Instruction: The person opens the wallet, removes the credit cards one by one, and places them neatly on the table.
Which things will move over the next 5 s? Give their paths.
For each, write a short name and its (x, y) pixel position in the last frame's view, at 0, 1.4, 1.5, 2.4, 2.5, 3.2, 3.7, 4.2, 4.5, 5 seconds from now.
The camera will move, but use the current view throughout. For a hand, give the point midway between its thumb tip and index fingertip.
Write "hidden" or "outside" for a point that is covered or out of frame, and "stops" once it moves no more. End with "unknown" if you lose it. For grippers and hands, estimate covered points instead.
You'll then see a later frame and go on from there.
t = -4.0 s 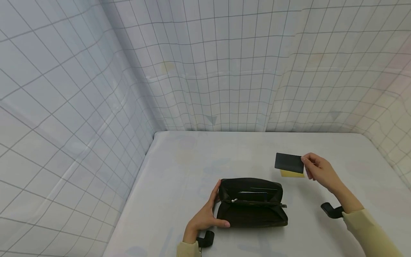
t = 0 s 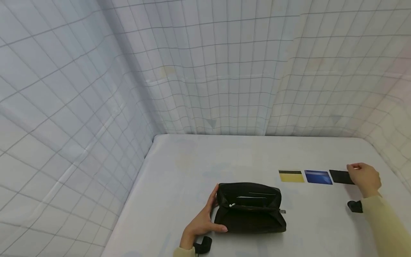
black zip wallet: (249, 208) (251, 209) (251, 209) (249, 195) (249, 194) (247, 190) stops
left hand: (215, 204) (217, 206) (217, 206) (217, 193) stops
right hand: (344, 167) (273, 206) (272, 206) (269, 192) (268, 190) (270, 180) (259, 180) (254, 178) stops

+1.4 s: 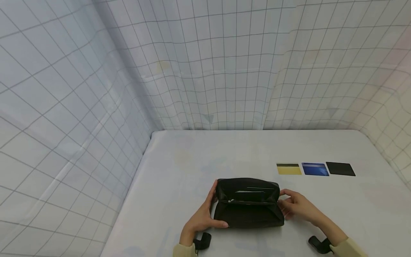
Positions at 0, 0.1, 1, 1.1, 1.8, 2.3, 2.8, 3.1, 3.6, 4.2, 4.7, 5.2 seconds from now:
black zip wallet: (249, 203) (248, 203) (246, 189) (246, 188) (244, 184) stops
left hand: (215, 201) (215, 200) (215, 188) (215, 187) stops
right hand: (270, 200) (270, 200) (266, 186) (265, 184) (268, 174) (256, 175) (251, 173) (252, 172) (252, 173) stops

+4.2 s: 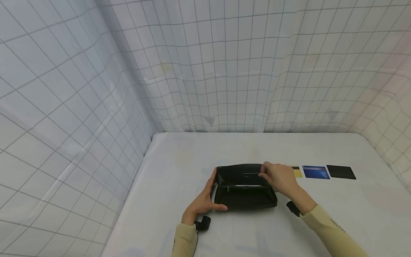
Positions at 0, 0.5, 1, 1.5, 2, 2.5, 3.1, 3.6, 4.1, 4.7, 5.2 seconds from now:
black chip card: (254, 174) (255, 175) (254, 175) (254, 175) (254, 175) (254, 175) (257, 172) (260, 170) (280, 169) (296, 182) (295, 187)
right hand: (254, 175) (257, 177) (257, 176) (257, 176) (257, 176) (257, 175) (261, 172) (263, 169) (282, 162) (295, 173) (295, 181)

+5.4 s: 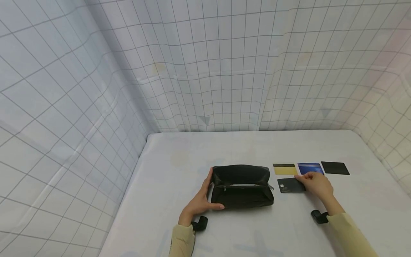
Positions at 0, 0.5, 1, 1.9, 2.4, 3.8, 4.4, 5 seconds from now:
right hand: (292, 180) (294, 181) (290, 179) (242, 178) (241, 186) (240, 180) stops

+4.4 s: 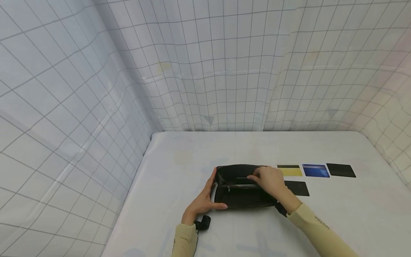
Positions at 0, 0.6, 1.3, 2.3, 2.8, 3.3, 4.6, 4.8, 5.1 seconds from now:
black chip card: (247, 179) (247, 178) (248, 178) (248, 178) (253, 173) (257, 172) (259, 174) (263, 171) (271, 165)
right hand: (244, 179) (244, 178) (244, 178) (246, 179) (253, 177) (258, 180) (262, 171) (266, 169) (277, 164)

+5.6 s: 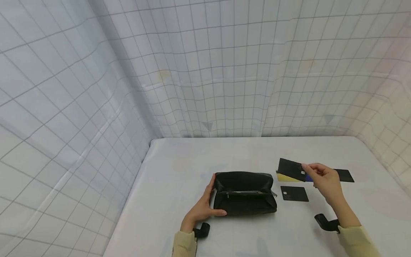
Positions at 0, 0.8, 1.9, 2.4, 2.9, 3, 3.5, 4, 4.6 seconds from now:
black chip card: (292, 170) (322, 190) (324, 195) stops
right hand: (297, 168) (323, 185) (326, 190) (327, 192) (323, 190) (319, 188) (268, 182) (247, 190) (243, 193)

